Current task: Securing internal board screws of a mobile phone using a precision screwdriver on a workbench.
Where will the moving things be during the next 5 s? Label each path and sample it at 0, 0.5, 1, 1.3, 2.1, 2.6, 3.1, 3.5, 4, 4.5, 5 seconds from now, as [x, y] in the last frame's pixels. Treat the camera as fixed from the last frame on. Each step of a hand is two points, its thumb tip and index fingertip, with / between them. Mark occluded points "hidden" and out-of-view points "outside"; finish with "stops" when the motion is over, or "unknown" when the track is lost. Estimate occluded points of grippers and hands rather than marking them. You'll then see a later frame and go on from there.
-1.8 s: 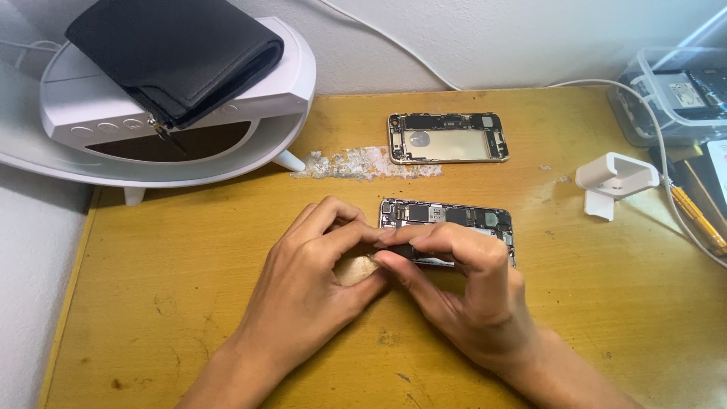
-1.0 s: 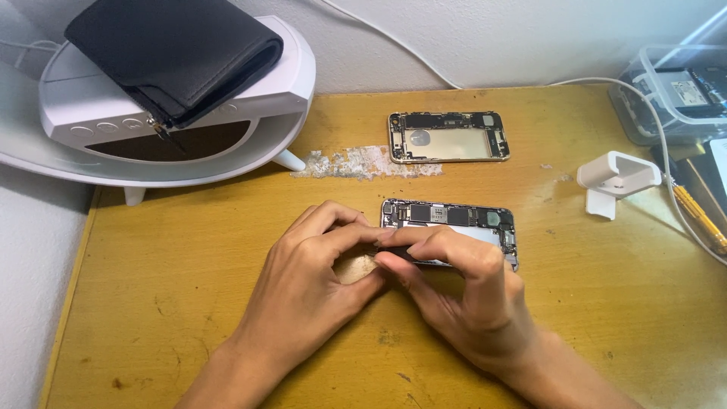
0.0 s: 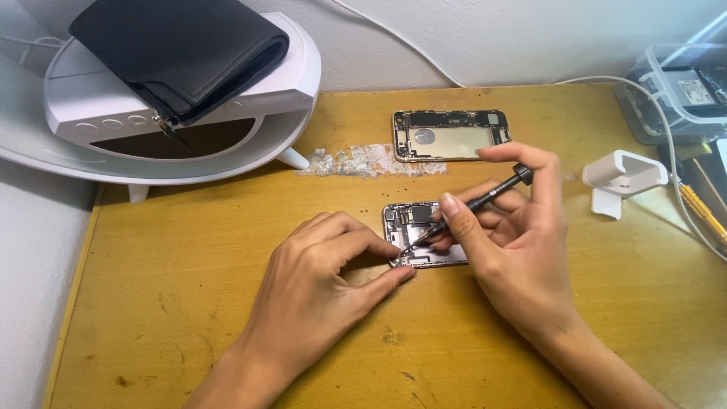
black precision screwdriver: [468, 210] [469, 209] [470, 209] [469, 209] [477, 231] [469, 232] [418, 234] [414, 238] [417, 237] [425, 235] [420, 248]
left hand: [410, 274]/[391, 258] [401, 265]/[395, 250] [401, 264]/[397, 254] [401, 263]/[397, 255] [410, 275]/[397, 243] [408, 272]/[395, 244] [407, 269]/[398, 236] [411, 267]/[403, 251] [411, 267]/[400, 246] [408, 271]/[401, 246] [392, 266]/[394, 242]
right hand: [444, 203]/[485, 161] [442, 207]/[484, 163] [442, 206]/[484, 164] [442, 208]/[482, 162] [436, 232]/[499, 185] [429, 236]/[478, 192] [398, 245]/[393, 206] [398, 247]/[386, 213] [400, 251]/[390, 218] [409, 252]/[417, 186] [394, 264]/[431, 231]

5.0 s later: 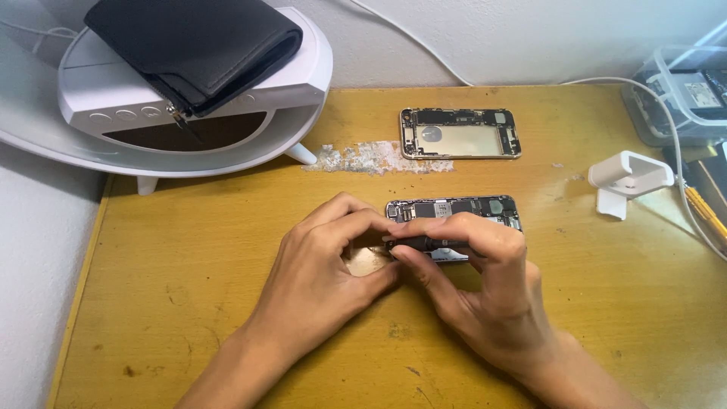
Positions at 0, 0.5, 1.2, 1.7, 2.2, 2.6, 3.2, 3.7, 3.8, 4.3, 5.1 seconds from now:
black precision screwdriver: [429, 243] [427, 245] [476, 232] [471, 232] [446, 230] [436, 237] [471, 206] [439, 210] [438, 211] [439, 210] [475, 212]
left hand: [400, 262]/[402, 237] [402, 260]/[402, 235] [409, 267]/[402, 239] [410, 265]/[402, 243] [412, 266]/[401, 244] [409, 266]/[400, 247] [391, 247]/[383, 230] [350, 214]/[353, 202] [350, 215]/[353, 204] [353, 213]/[360, 211] [389, 236]/[388, 222]
right hand: [402, 259]/[441, 227] [398, 260]/[445, 232] [443, 231]/[496, 192] [437, 231]/[486, 192] [413, 239]/[434, 193] [409, 243]/[416, 204] [428, 219]/[490, 178] [412, 219]/[463, 217] [413, 218]/[460, 216] [412, 220]/[459, 217] [439, 206]/[509, 162]

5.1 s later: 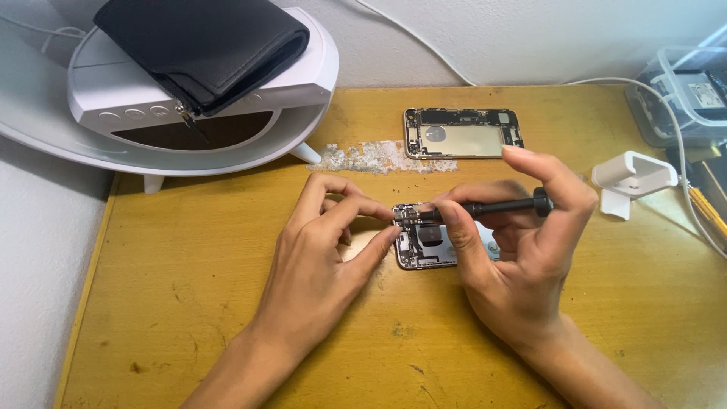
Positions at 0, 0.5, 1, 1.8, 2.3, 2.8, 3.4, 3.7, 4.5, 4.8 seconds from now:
black precision screwdriver: [479, 210] [476, 211] [477, 210] [475, 203] [480, 190] [479, 181] [477, 181] [476, 181] [495, 175] [492, 175]
left hand: [394, 235]/[393, 220] [392, 231]/[392, 224] [395, 237]/[397, 229] [412, 248]/[401, 204] [412, 252]/[399, 205] [419, 262]/[399, 204] [419, 264]/[399, 208] [419, 264]/[399, 210] [419, 265]/[411, 225] [418, 262]/[414, 222]
right hand: [444, 205]/[514, 161] [442, 210]/[507, 164] [434, 215]/[510, 169] [437, 210]/[506, 160] [438, 195]/[507, 143] [441, 183]/[503, 145] [439, 183]/[499, 144] [439, 185]/[499, 148] [468, 167]/[522, 142] [466, 169]/[519, 142]

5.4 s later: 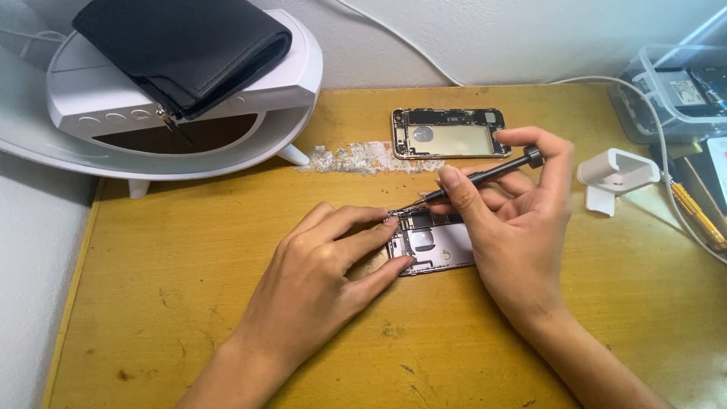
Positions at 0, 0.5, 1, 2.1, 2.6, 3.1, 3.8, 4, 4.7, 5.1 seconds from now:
black precision screwdriver: [474, 180] [468, 182] [466, 183] [466, 181] [466, 182] [460, 183] [416, 181] [420, 180] [426, 180] [415, 183]
left hand: [406, 264]/[399, 225] [405, 264]/[401, 233] [405, 263]/[401, 241] [403, 263]/[402, 240] [403, 264]/[402, 240] [403, 261]/[399, 242] [398, 263]/[394, 250] stops
right hand: [445, 175]/[502, 145] [436, 182]/[492, 147] [433, 184]/[487, 148] [432, 184]/[488, 148] [430, 186]/[487, 149] [414, 193]/[464, 149] [393, 186]/[399, 138] [388, 183]/[402, 146] [408, 177]/[406, 140] [390, 191]/[396, 127]

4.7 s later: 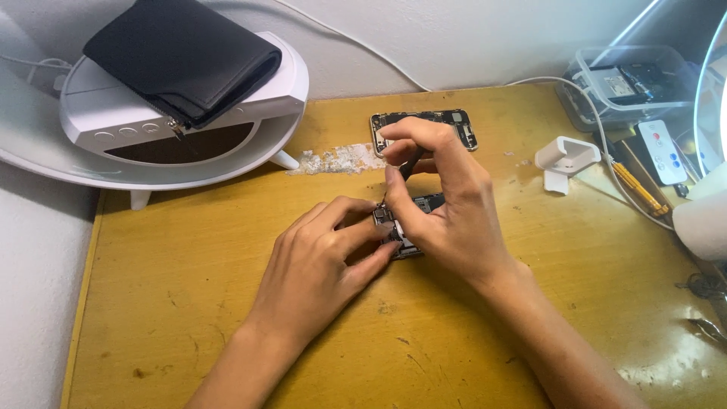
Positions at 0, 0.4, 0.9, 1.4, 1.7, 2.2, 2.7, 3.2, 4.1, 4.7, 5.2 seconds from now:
black precision screwdriver: [407, 168] [397, 171] [406, 182] [417, 180] [419, 180] [419, 181] [432, 174] [432, 185] [424, 188] [426, 187] [440, 175]
left hand: [392, 249]/[390, 236] [393, 247]/[387, 234] [398, 238]/[349, 226] [370, 218]/[346, 201] [362, 214]/[356, 207] [362, 216]/[358, 211] [390, 236]/[368, 201] [394, 244]/[374, 208] [393, 243]/[375, 208] [393, 245]/[374, 208] [381, 231]/[376, 218]
right hand: [391, 167]/[387, 135] [377, 180]/[378, 124] [379, 192]/[418, 171] [387, 183]/[431, 164] [391, 181]/[435, 163] [390, 183]/[433, 163] [407, 175]/[451, 131] [401, 187]/[436, 147] [396, 191]/[427, 154] [400, 184]/[434, 149] [415, 161]/[456, 130]

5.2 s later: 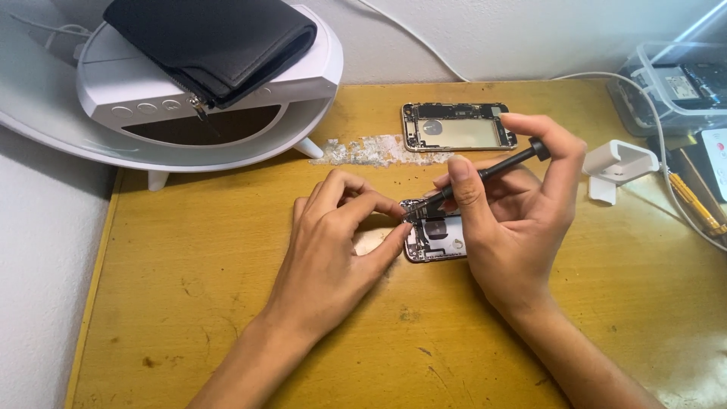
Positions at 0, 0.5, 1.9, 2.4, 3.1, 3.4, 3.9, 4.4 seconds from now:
black precision screwdriver: [482, 177] [483, 176] [459, 194] [436, 186] [432, 183] [428, 184] [425, 182] [462, 170]
left hand: [408, 232]/[403, 218] [405, 227]/[401, 221] [413, 244]/[400, 208] [418, 243]/[395, 210] [426, 236]/[395, 183] [422, 241]/[394, 184] [423, 236]/[393, 186] [422, 244]/[394, 185]
right hand: [454, 159]/[506, 127] [457, 156]/[507, 126] [428, 187]/[469, 159] [411, 198]/[424, 152] [420, 190]/[414, 146] [397, 205]/[407, 149] [405, 200]/[406, 119] [422, 192]/[487, 107]

